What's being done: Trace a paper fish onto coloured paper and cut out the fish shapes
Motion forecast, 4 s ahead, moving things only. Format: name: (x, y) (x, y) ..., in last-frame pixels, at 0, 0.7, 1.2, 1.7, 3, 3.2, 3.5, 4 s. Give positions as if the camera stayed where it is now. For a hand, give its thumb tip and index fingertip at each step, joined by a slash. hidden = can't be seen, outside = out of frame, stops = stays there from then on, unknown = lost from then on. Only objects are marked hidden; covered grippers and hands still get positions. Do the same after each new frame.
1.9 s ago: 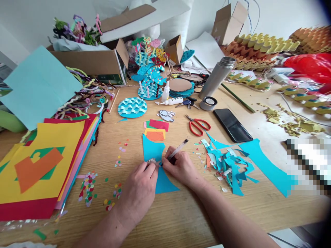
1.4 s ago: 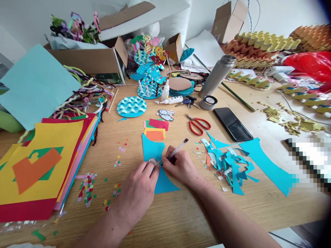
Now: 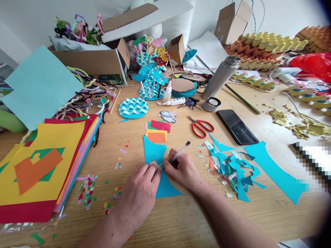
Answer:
clear pen with black ends: (177, 155) (177, 155) (177, 154) (177, 155) (186, 183) (181, 185) stops
right hand: (166, 163)/(170, 167) (166, 162)/(171, 166) (166, 162)/(171, 167) (166, 162)/(170, 167) (170, 174)/(168, 175) (168, 178)/(168, 181) stops

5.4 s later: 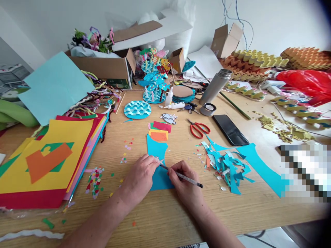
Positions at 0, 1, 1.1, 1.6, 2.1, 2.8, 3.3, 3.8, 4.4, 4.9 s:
clear pen with black ends: (181, 176) (178, 181) (179, 182) (178, 180) (178, 179) (180, 180) (180, 181) (180, 181) (181, 181) (185, 179)
right hand: (169, 170)/(171, 174) (170, 174)/(171, 179) (170, 174)/(171, 178) (171, 173)/(171, 177) (172, 173)/(172, 177) (173, 173)/(174, 178) (173, 173)/(174, 177) (174, 173)/(175, 178) (174, 173)/(176, 179) (179, 172)/(178, 174)

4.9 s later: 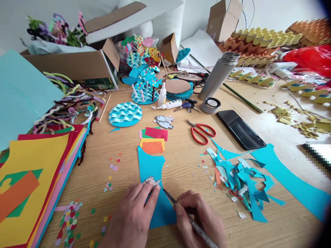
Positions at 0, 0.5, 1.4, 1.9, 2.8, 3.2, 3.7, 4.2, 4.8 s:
clear pen with black ends: (189, 219) (198, 193) (193, 205) stops
right hand: (180, 204)/(179, 210) (170, 189)/(175, 195) (169, 192)/(173, 201) stops

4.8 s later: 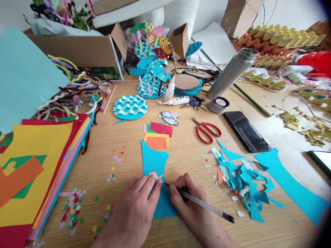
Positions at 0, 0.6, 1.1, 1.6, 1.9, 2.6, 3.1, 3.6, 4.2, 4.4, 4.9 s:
clear pen with black ends: (197, 200) (197, 201) (203, 196) (198, 190) (197, 186) (165, 157) (160, 161) (159, 164) (159, 166) stops
left hand: (153, 192)/(162, 181) (153, 192)/(163, 181) (149, 192)/(161, 181) (145, 189)/(161, 179) (145, 193)/(161, 183) (140, 208)/(155, 198) (145, 214)/(156, 197) (142, 215)/(154, 195) (145, 212)/(155, 193) stops
right hand: (172, 186)/(178, 196) (172, 187)/(177, 196) (175, 184)/(176, 186) (178, 183)/(179, 182) (177, 182)/(180, 181) (152, 160)/(156, 166) (147, 166)/(151, 172) (145, 167)/(149, 176) (144, 170)/(149, 178) stops

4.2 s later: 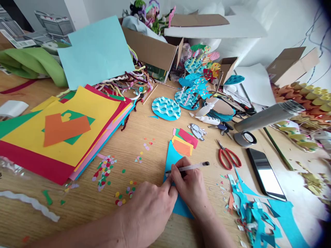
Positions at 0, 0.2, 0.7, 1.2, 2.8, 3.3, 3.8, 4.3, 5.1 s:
clear pen with black ends: (187, 167) (188, 168) (187, 169) (186, 170) (187, 169) (203, 171) (257, 213) (197, 218) (187, 210)
left hand: (163, 200)/(172, 189) (162, 199)/(172, 189) (163, 198)/(171, 188) (163, 198)/(171, 189) (163, 199)/(172, 189) (164, 197)/(172, 187) (165, 182)/(175, 167) (168, 183)/(176, 166) (170, 186)/(173, 170)
right hand: (172, 165)/(174, 174) (172, 165)/(174, 174) (172, 166)/(174, 174) (172, 166)/(173, 175) (172, 167)/(173, 176) (182, 164)/(184, 173) (223, 195)/(224, 199) (181, 203)/(179, 202) (176, 201)/(172, 195)

